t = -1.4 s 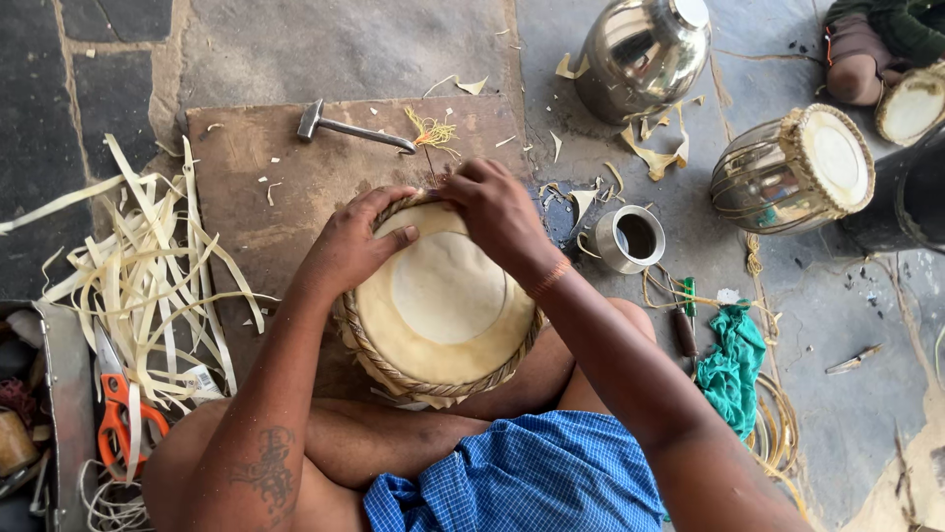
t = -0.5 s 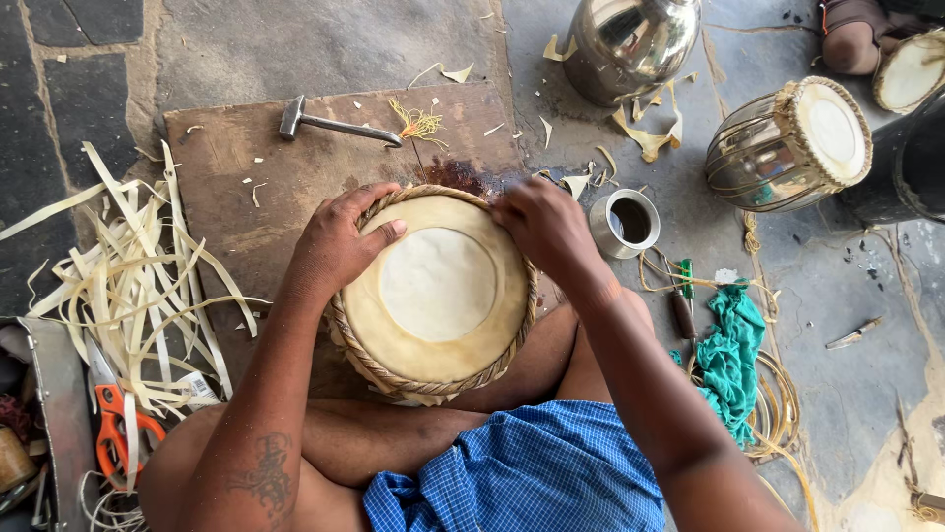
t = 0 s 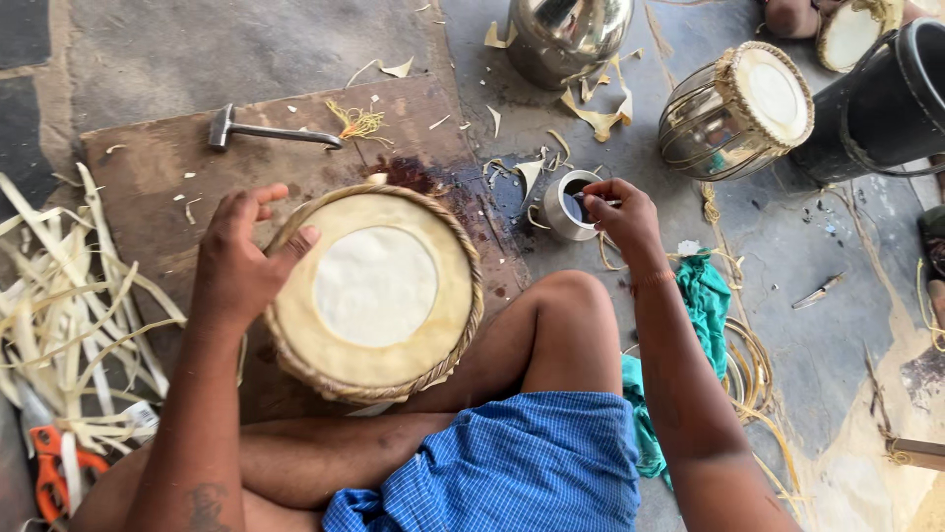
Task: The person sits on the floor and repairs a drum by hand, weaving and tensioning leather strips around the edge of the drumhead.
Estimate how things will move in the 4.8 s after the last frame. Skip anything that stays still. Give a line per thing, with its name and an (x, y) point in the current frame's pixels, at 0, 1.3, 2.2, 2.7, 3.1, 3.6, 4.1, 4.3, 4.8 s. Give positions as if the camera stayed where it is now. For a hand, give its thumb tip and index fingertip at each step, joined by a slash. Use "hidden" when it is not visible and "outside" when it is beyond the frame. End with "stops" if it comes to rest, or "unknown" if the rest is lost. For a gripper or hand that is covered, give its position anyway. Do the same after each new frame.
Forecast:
drum with cream hide head and braided rim: (375, 293) (372, 311) (368, 312) (368, 312) (365, 313) (364, 313) (365, 316) (358, 321) (370, 309)
small dark dye swab: (582, 199) (483, 146) hidden hidden hidden (342, 182) (359, 187) hidden hidden
left hand: (315, 231)/(281, 191) (328, 236)/(309, 204) (323, 236)/(311, 208) (324, 237)/(309, 210) (294, 237)/(261, 220) (319, 235)/(316, 208) (314, 235)/(315, 211) (307, 235)/(306, 210) (306, 227)/(311, 210)
right hand: (589, 200)/(587, 193) (480, 158)/(482, 126) (432, 210)/(423, 197) (433, 230)/(431, 216) (409, 218)/(401, 202) (344, 212)/(342, 199) (377, 195)/(369, 180) (310, 225)/(290, 211) (409, 213)/(405, 199)

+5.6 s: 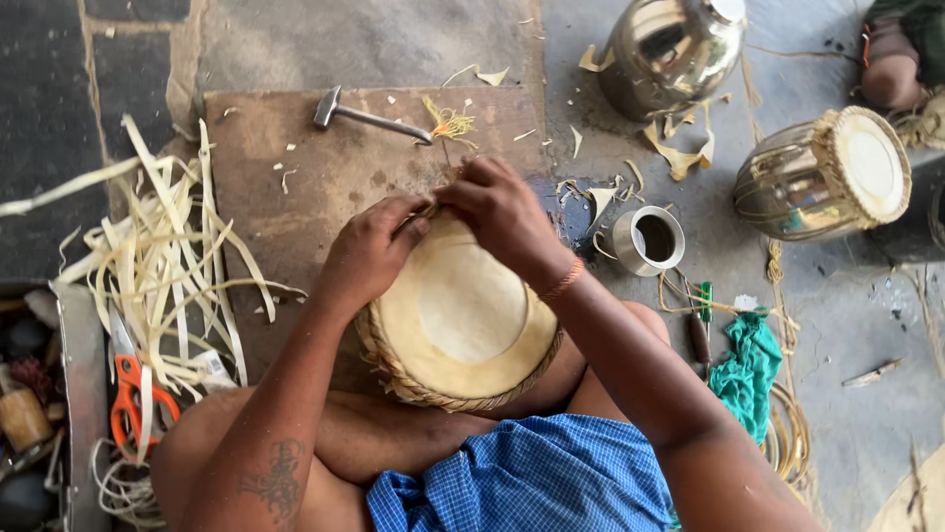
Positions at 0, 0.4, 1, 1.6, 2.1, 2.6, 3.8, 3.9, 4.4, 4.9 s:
right hand: (441, 211)/(435, 196) (535, 242)/(539, 228) (441, 229)/(439, 209) (537, 238)/(537, 221) (457, 208)/(445, 193) (530, 229)/(530, 209) (476, 217)/(475, 196) (438, 219)/(432, 204) (526, 232)/(528, 218) (443, 215)/(434, 201)

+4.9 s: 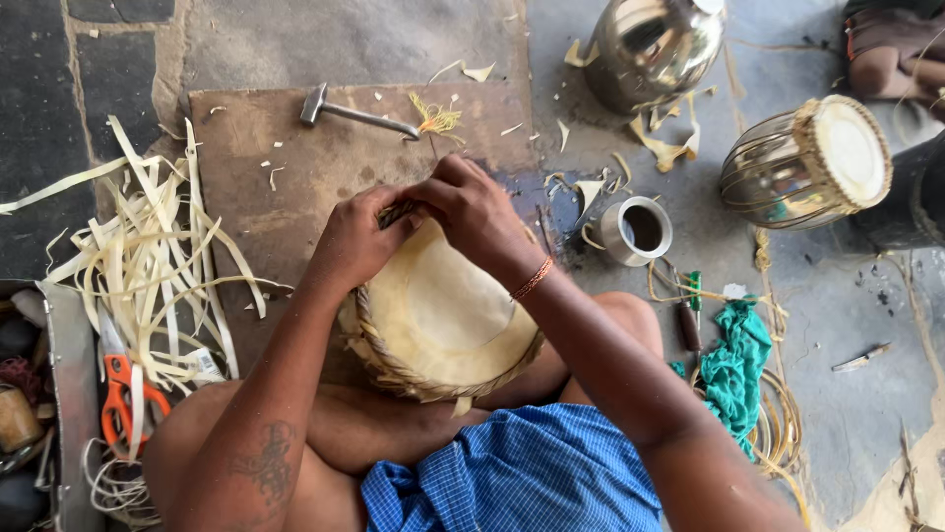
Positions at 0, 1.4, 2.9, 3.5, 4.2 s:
drum with cream hide head and braided rim: (447, 300) (437, 291) (428, 294) (428, 272) (437, 291)
left hand: (420, 218)/(410, 194) (400, 222)/(390, 197) (405, 220)/(397, 177) (382, 205)/(364, 170) (406, 218)/(405, 190)
right hand: (425, 207)/(416, 194) (499, 225)/(497, 208) (409, 189)/(407, 177) (644, 217)/(646, 204) (651, 206)/(658, 192)

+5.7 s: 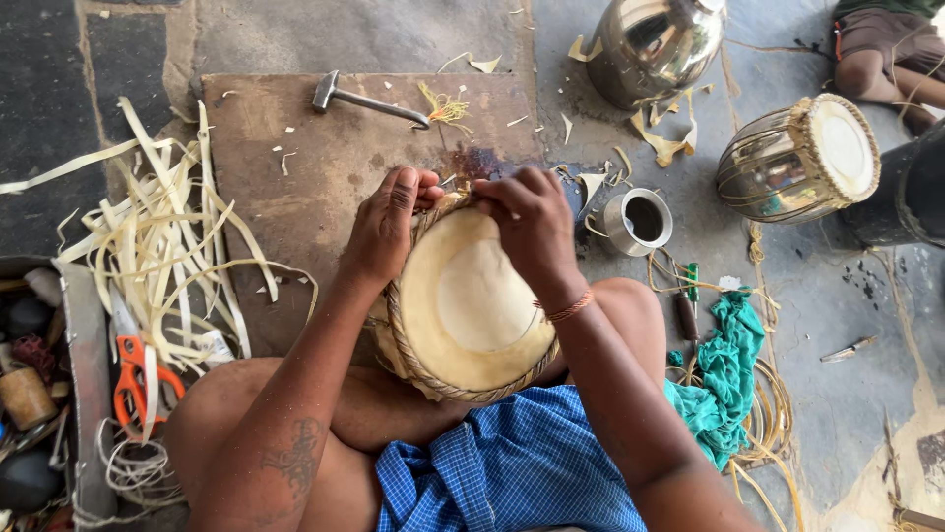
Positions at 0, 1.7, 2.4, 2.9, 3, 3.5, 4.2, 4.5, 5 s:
drum with cream hide head and braided rim: (470, 299) (454, 290) (492, 299) (495, 280) stops
small dark dye swab: hidden hidden hidden hidden hidden hidden (541, 208) (492, 225) hidden
left hand: (405, 172)/(433, 181) (510, 396)/(510, 389) (436, 202)/(440, 199) (453, 194)/(453, 201) (458, 196)/(451, 207) (460, 199)/(448, 205) (431, 197)/(413, 190) (441, 192)/(463, 201) (432, 191)/(459, 202)
right hand: (478, 202)/(475, 190) (471, 207)/(471, 200) (497, 203)/(500, 192) (479, 205)/(472, 191) (503, 197)/(500, 184) (476, 200)/(474, 185) (536, 213)/(536, 197) (491, 240)/(493, 218) (477, 218)/(467, 206)

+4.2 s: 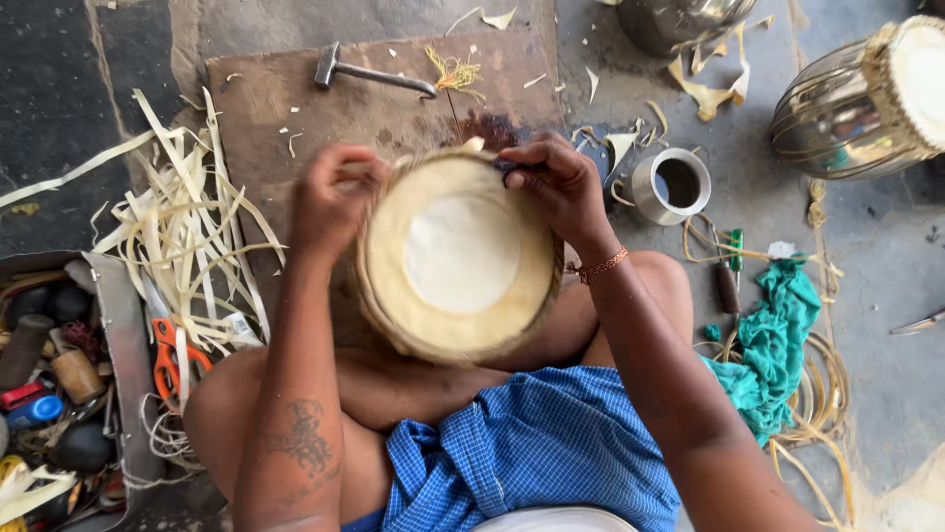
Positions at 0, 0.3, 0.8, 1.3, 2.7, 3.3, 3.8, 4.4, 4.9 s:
small dark dye swab: (509, 171) (449, 193) hidden hidden (688, 156) (662, 171) (711, 144) hidden hidden
left hand: (386, 163)/(374, 155) (388, 157)/(427, 166) (375, 157)/(423, 167) (368, 154)/(423, 169) (382, 174)/(376, 166) (392, 166)/(408, 156) (395, 165)/(421, 157) (363, 148)/(425, 169) (355, 145)/(426, 169)
right hand: (505, 177)/(503, 159) (450, 209)/(449, 185) (435, 186)/(419, 172) (443, 191)/(423, 179) (691, 161)/(694, 145) (668, 165)/(673, 157) (704, 145)/(712, 132) (416, 194)/(397, 179) (423, 194)/(400, 188)

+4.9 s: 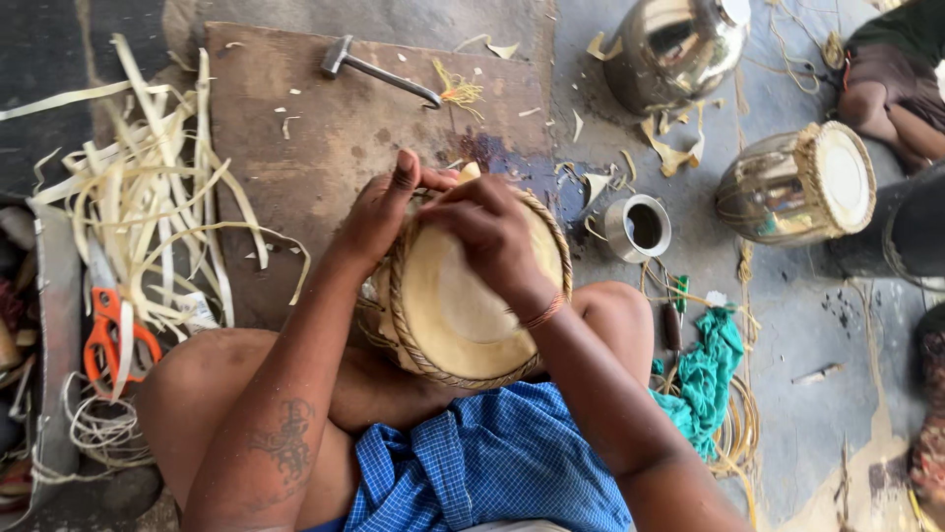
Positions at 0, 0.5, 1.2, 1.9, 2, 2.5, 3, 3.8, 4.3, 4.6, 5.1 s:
drum with cream hide head and braided rim: (471, 284) (467, 285) (466, 292) (477, 281) (481, 274) (485, 270) (482, 272) (470, 263) (481, 258) (488, 254) (491, 261)
small dark dye swab: hidden hidden hidden hidden hidden hidden hidden (662, 190) (632, 203) (645, 205) (687, 195)
left hand: (402, 158)/(452, 190) (397, 157)/(451, 190) (421, 197)/(426, 197) (385, 150)/(447, 174) (386, 148)/(448, 173) (382, 149)/(447, 175) (378, 148)/(445, 177) (393, 149)/(399, 173) (420, 149)/(436, 160) (422, 148)/(441, 160) (431, 156)/(452, 162)
right hand: (455, 216)/(439, 207) (470, 206)/(453, 190) (490, 196)/(488, 183) (464, 179)/(456, 171) (447, 200)/(439, 191) (437, 239)/(420, 228) (447, 220)/(429, 218) (666, 181)/(662, 166) (635, 210)/(635, 200) (655, 203)/(658, 193) (679, 195)/(684, 185)

